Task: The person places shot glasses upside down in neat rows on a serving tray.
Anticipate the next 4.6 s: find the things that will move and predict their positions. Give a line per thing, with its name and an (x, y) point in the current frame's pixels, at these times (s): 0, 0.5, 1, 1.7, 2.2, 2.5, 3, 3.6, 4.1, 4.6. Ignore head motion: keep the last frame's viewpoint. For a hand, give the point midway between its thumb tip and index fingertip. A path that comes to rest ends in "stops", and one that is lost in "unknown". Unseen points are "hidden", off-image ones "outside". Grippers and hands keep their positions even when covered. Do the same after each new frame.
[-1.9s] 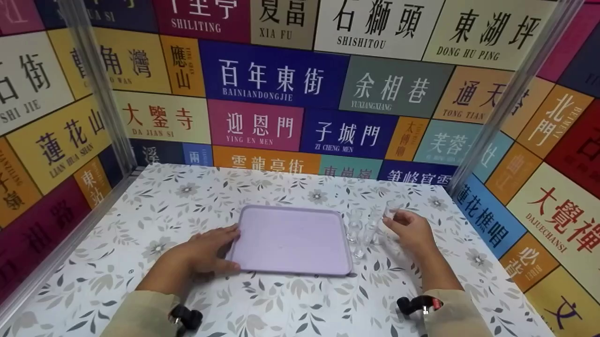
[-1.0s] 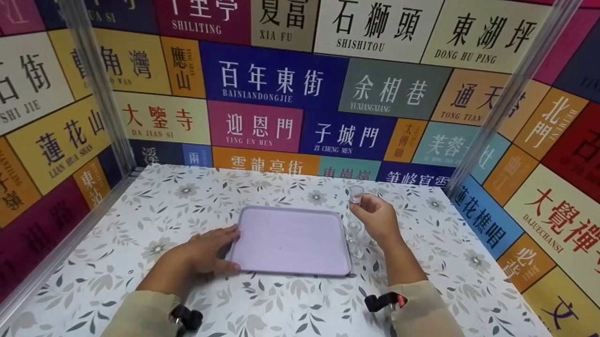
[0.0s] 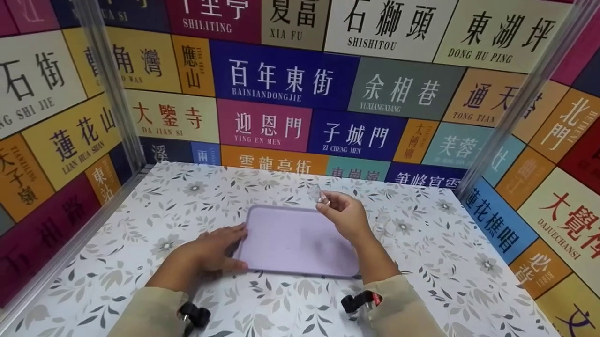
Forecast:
clear shot glass: (317, 195) (286, 200) (274, 207) (258, 230) (256, 238) stops
right hand: (324, 196) (293, 199) (277, 200) (262, 220) (259, 226) (262, 222) (287, 204) (320, 201) (349, 197) (379, 194)

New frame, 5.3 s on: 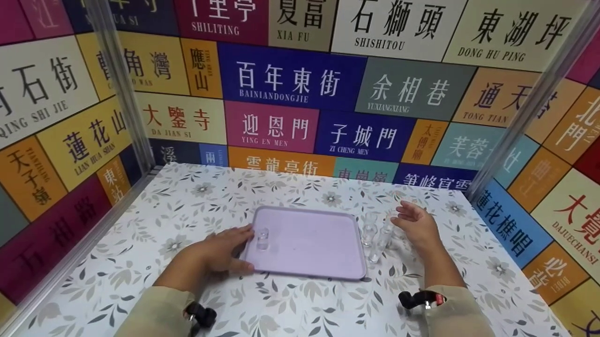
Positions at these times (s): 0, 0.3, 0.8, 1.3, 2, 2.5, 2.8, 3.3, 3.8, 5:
clear shot glass: (389, 225) (389, 225) (389, 226) (390, 226) (394, 202) (381, 195) (365, 193) (334, 197) (308, 204) (278, 237)
right hand: (401, 205) (398, 214) (392, 222) (394, 221) (396, 202) (385, 194) (371, 193) (342, 191) (310, 199) (282, 228)

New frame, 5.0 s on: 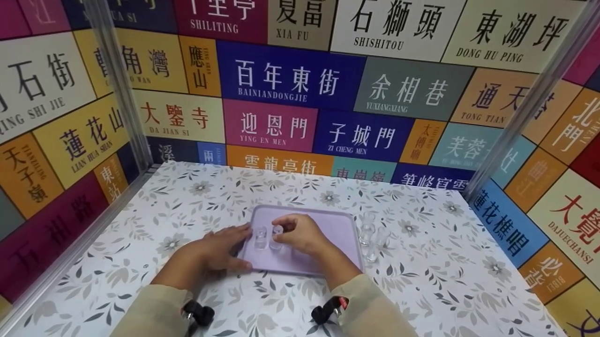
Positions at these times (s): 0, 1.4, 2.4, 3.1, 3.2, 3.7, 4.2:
right hand: (280, 227) (307, 208) (370, 205) (390, 212) (390, 214) (388, 225) (385, 237)

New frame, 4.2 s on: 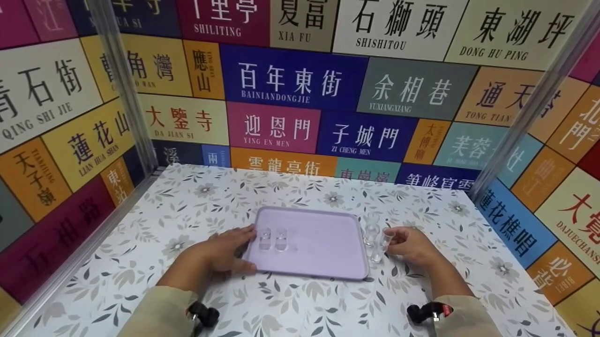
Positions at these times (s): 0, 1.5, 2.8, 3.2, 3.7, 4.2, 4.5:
clear shot glass: (384, 240) (389, 210) (336, 207) (322, 210) (303, 221) (297, 234) (295, 240)
right hand: (390, 237) (392, 211) (340, 202) (326, 203) (307, 212) (301, 224) (299, 230)

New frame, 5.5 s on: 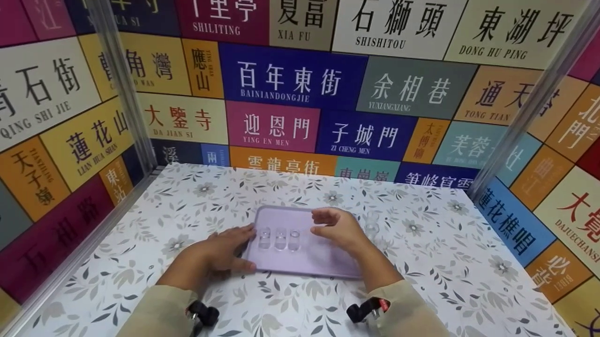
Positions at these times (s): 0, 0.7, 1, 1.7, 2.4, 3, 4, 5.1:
clear shot glass: (375, 252) (375, 252) (375, 252) (375, 252) (377, 251) (377, 251) (366, 227) (329, 208)
right hand: (317, 217) (361, 214) (375, 217) (388, 229) (382, 247) (380, 250) (373, 227) (338, 204)

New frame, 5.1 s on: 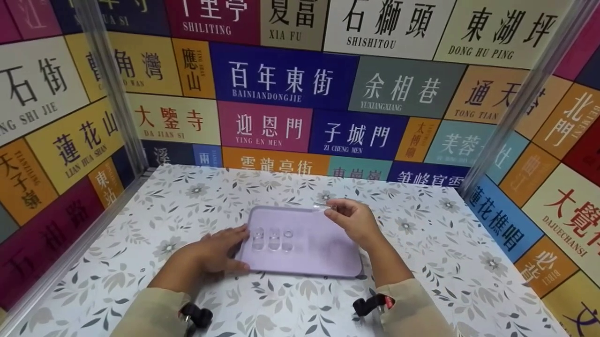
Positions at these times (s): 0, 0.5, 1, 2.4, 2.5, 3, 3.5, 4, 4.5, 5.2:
clear shot glass: (322, 208) (313, 213) (307, 230) (303, 242) stops
right hand: (331, 203) (316, 207) (309, 221) (322, 213) (327, 210) (347, 204) (369, 207) (372, 215) (367, 230) (366, 232)

